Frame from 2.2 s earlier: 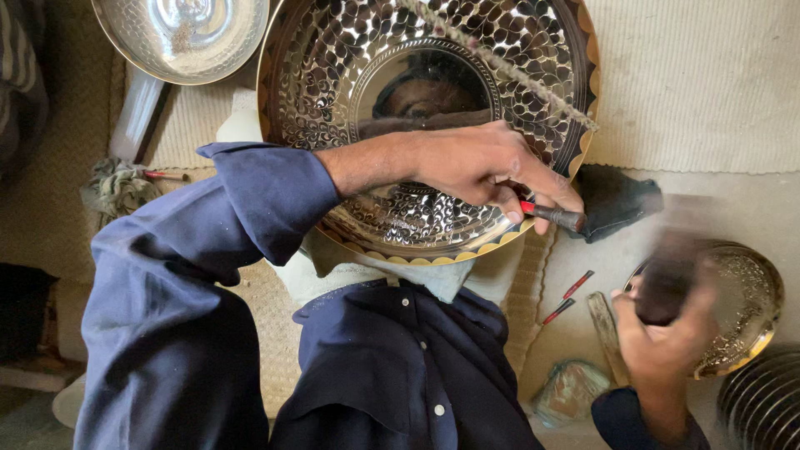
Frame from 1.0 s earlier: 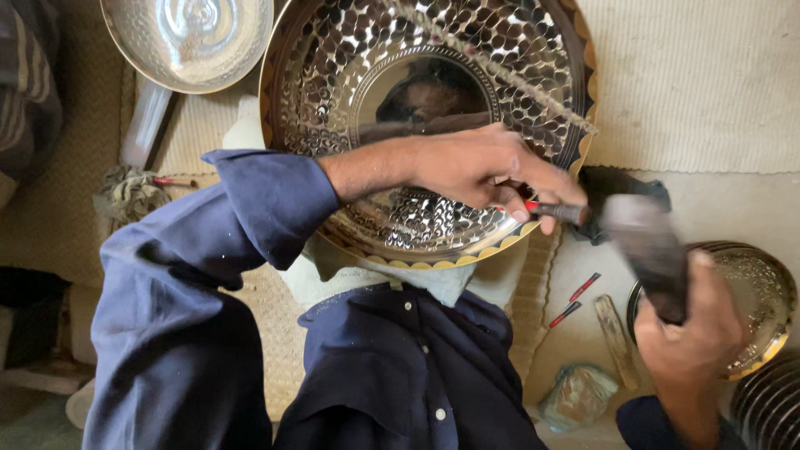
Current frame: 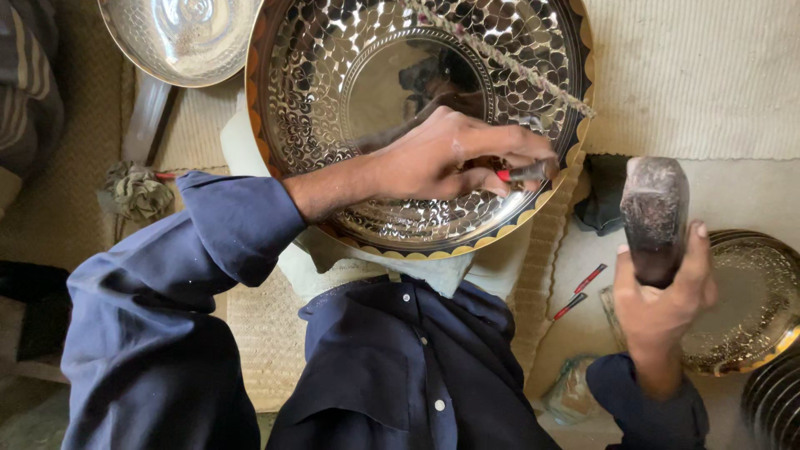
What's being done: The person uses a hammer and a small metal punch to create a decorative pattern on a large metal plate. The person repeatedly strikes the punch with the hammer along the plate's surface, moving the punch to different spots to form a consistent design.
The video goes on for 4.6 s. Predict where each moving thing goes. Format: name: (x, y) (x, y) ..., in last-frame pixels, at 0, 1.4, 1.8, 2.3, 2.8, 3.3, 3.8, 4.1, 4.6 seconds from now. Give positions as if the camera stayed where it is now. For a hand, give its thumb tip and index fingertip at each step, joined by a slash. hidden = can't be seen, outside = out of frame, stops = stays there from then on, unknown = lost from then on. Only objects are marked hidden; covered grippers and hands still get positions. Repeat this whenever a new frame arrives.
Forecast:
small metal punch with red band: (525, 172) (521, 175) (523, 174) (522, 173) (526, 166) (547, 166) (538, 218) stops
dark wooden mallet stick: (654, 220) (607, 189) (627, 180) (623, 178) (730, 188) (650, 266) (618, 315) (672, 396) (625, 285)
left hand: (505, 190)/(545, 149) (486, 187)/(534, 155) (504, 194)/(551, 147) (508, 193)/(555, 146) (513, 192)/(551, 138) (530, 185)/(584, 148) (511, 222)/(576, 221) (510, 223)/(577, 224) (504, 220)/(574, 222)
right hand: (636, 248)/(702, 235) (655, 240)/(658, 192) (636, 226)/(677, 193) (664, 232)/(677, 183) (635, 226)/(694, 184) (559, 257)/(657, 246) (549, 303)/(626, 307) (590, 327)/(667, 353) (580, 300)/(655, 302)

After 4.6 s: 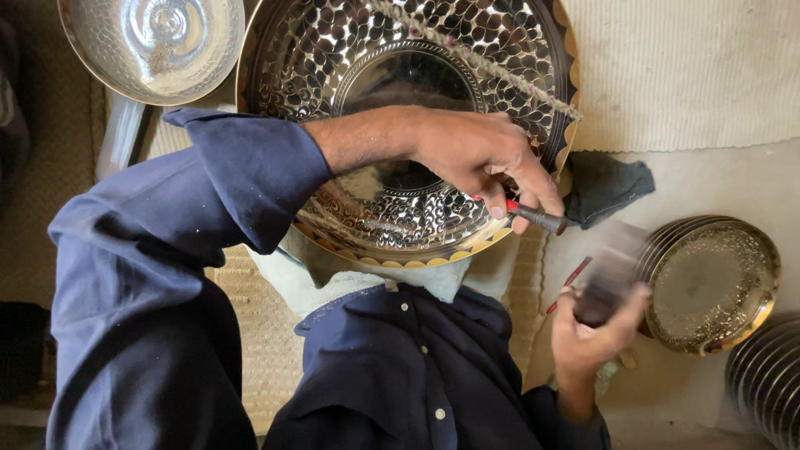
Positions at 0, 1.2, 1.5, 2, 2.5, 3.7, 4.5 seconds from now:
small metal punch with red band: (530, 215) (527, 216) (529, 220) (534, 208) (538, 184) (523, 205) (531, 208)
dark wooden mallet stick: (610, 275) (605, 259) (629, 276) (678, 316) (617, 304) (585, 242) (648, 265)
left hand: (496, 219)/(563, 216) (501, 215)/(567, 222) (499, 217)/(567, 222) (502, 209)/(567, 210) (504, 201)/(567, 173) (496, 213)/(558, 204) (495, 209)/(558, 208)
right hand: (569, 292)/(640, 289) (586, 292)/(609, 278) (584, 282)/(658, 275) (596, 285)/(707, 298) (538, 272)/(612, 273) (585, 278)/(620, 247) (594, 270)/(683, 270)

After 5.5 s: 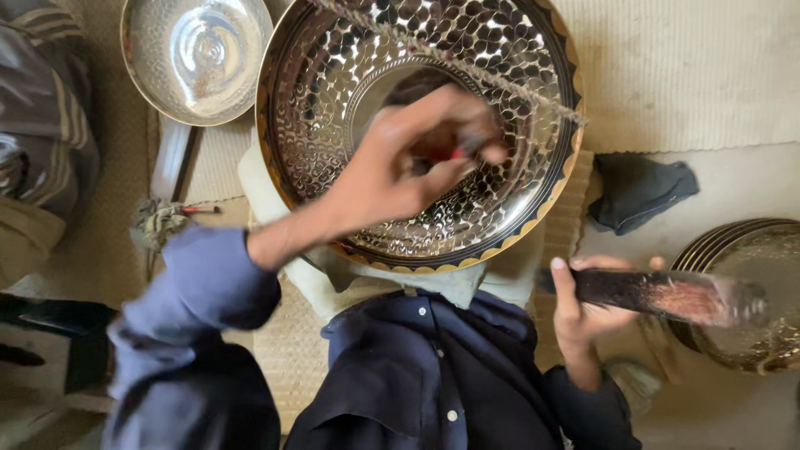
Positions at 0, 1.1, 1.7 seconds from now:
small metal punch with red band: (465, 149) (481, 224) (474, 282)
dark wooden mallet stick: (652, 294) (613, 297) (606, 362)
left hand: (462, 163)/(483, 140) (461, 242)/(506, 210) (449, 282)/(500, 296)
right hand: (560, 261)/(652, 255) (529, 315)/(576, 303) (542, 343)/(614, 354)

